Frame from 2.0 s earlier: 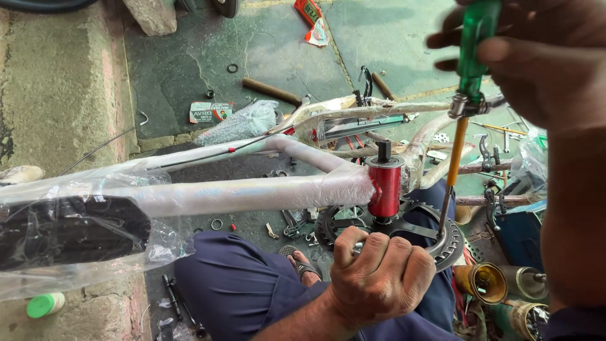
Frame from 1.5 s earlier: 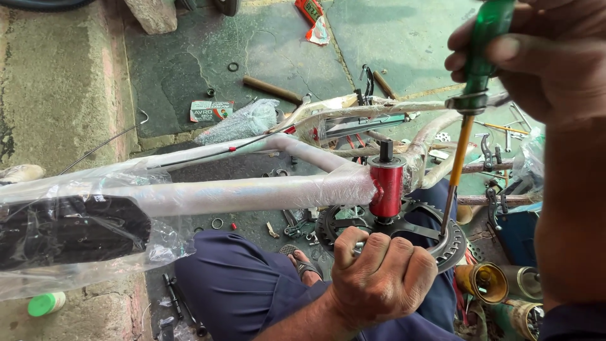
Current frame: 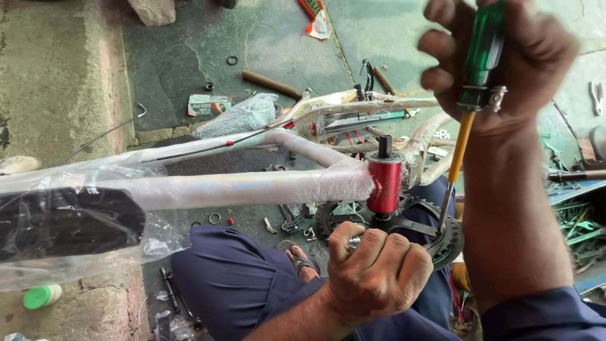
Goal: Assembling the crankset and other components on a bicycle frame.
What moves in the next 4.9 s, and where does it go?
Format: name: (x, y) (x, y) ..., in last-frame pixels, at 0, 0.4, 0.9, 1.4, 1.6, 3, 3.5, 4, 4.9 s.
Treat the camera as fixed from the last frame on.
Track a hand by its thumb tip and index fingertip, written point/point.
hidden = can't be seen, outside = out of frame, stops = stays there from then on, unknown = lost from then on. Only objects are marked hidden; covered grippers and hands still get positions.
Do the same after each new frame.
green-handled screwdriver: (469, 114) (472, 111) (445, 115) (484, 110) (465, 118) hidden (481, 114) (418, 106) (405, 109)
black chainring with crank arm: (389, 229) (388, 228) (385, 229) (390, 230) (388, 230) (400, 236) (399, 231) stops
left hand: (406, 243)/(403, 261) (407, 243)/(400, 262) (407, 241)/(399, 264) (408, 244)/(403, 268) (409, 242)/(402, 267) (374, 264)/(353, 241) (356, 250)/(351, 231) stops
right hand: (494, 12)/(469, 16) (489, 15)/(478, 7) (463, 9)/(450, 14) outside/(523, 25) (501, 9)/(476, 40) unknown

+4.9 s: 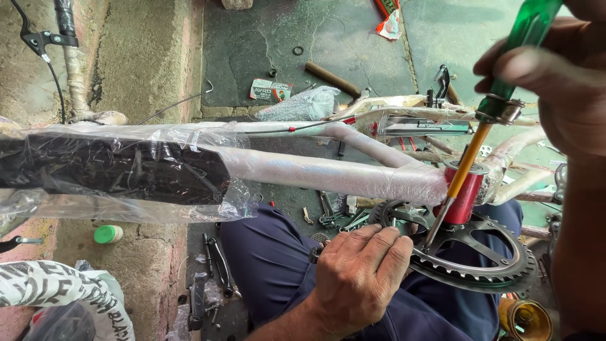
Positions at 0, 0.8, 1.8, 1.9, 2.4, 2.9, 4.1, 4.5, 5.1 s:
green-handled screwdriver: (488, 123) (486, 126) (485, 129) (483, 130) (473, 128) (472, 128) (536, 134) (550, 154) (541, 136)
left hand: (405, 255)/(405, 236) (406, 254)/(405, 235) (405, 250)/(403, 234) (405, 252)/(405, 235) (407, 252)/(405, 235) (406, 254)/(404, 235) (415, 340)/(445, 326) (427, 278)/(412, 236) (445, 283)/(430, 254)
right hand: (505, 64)/outside (503, 59)/(493, 50) (520, 72)/(510, 58) (521, 70)/(508, 74) (551, 7)/(530, 56) (547, 11)/(493, 43) outside/(576, 49) outside/(582, 73) outside/(589, 104)

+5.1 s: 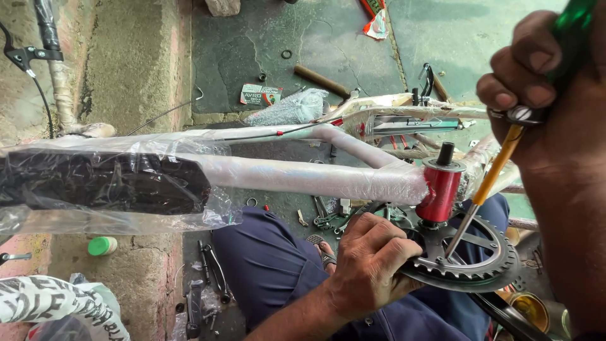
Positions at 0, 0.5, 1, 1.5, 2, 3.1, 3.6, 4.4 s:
green-handled screwdriver: (517, 128) (503, 129) (511, 129) (514, 131) (516, 129) (487, 133) (508, 141) (488, 133)
left hand: (432, 279)/(416, 250) (436, 281)/(417, 249) (433, 279)/(415, 250) (435, 279)/(417, 249) (426, 278)/(432, 237) (424, 278)/(435, 244) (424, 276)/(433, 245) (424, 270)/(432, 243)
right hand: (604, 31)/(560, 94) (596, 32)/(537, 101) (596, 45)/(547, 103) (594, 34)/(561, 99) (591, 40)/(561, 97) (510, 76)/(500, 71) (562, 68)/(522, 57) (518, 71)/(504, 79)

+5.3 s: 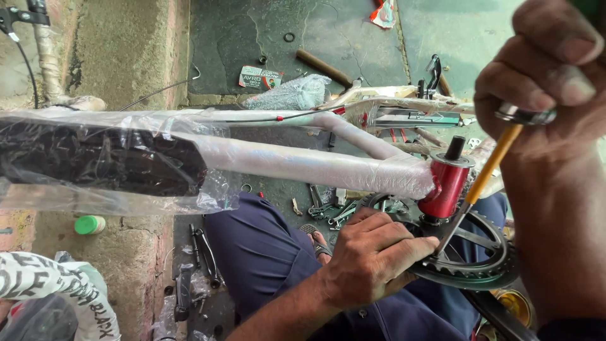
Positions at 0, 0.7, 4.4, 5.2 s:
green-handled screwdriver: (514, 128) (488, 125) hidden hidden
black chainring with crank arm: (437, 239) (432, 238) (383, 94) (373, 86)
left hand: (427, 269)/(436, 242) (420, 264)/(427, 241) outside (383, 162)/(351, 142)
right hand: outside/(605, 31) outside/(537, 24) (531, 63)/(471, 35) (507, 139)/(430, 70)

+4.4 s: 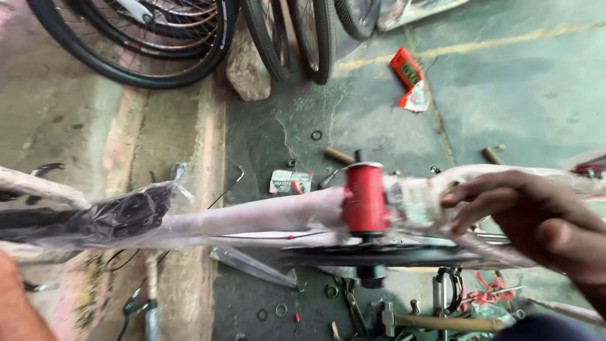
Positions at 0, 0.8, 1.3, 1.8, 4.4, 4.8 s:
black chainring with crank arm: (377, 256) (356, 252) (383, 247) (395, 245) hidden hidden
black crank arm: hidden hidden hidden hidden (274, 329) outside
left hand: (0, 200)/outside (418, 293)/(380, 269) (316, 291)/(257, 244) (342, 291)/(275, 250) outside outside
right hand: (537, 238)/(470, 186) (547, 313)/(434, 218) (560, 271)/(433, 211) (565, 266)/(436, 210) unknown

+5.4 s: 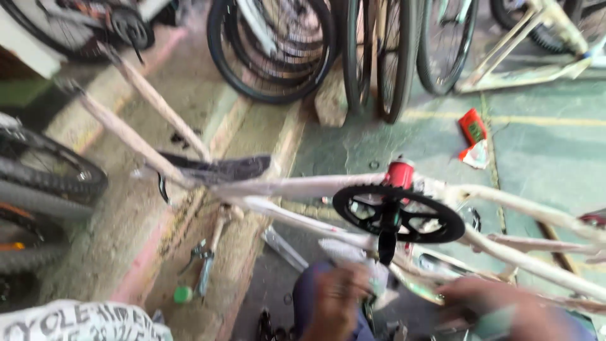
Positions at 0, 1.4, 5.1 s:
black chainring with crank arm: (398, 214) (428, 201) (526, 229)
left hand: (360, 282)/(372, 286) (386, 188)/(370, 182) outside
right hand: (459, 316)/(444, 297) (417, 164)/(398, 148) unknown

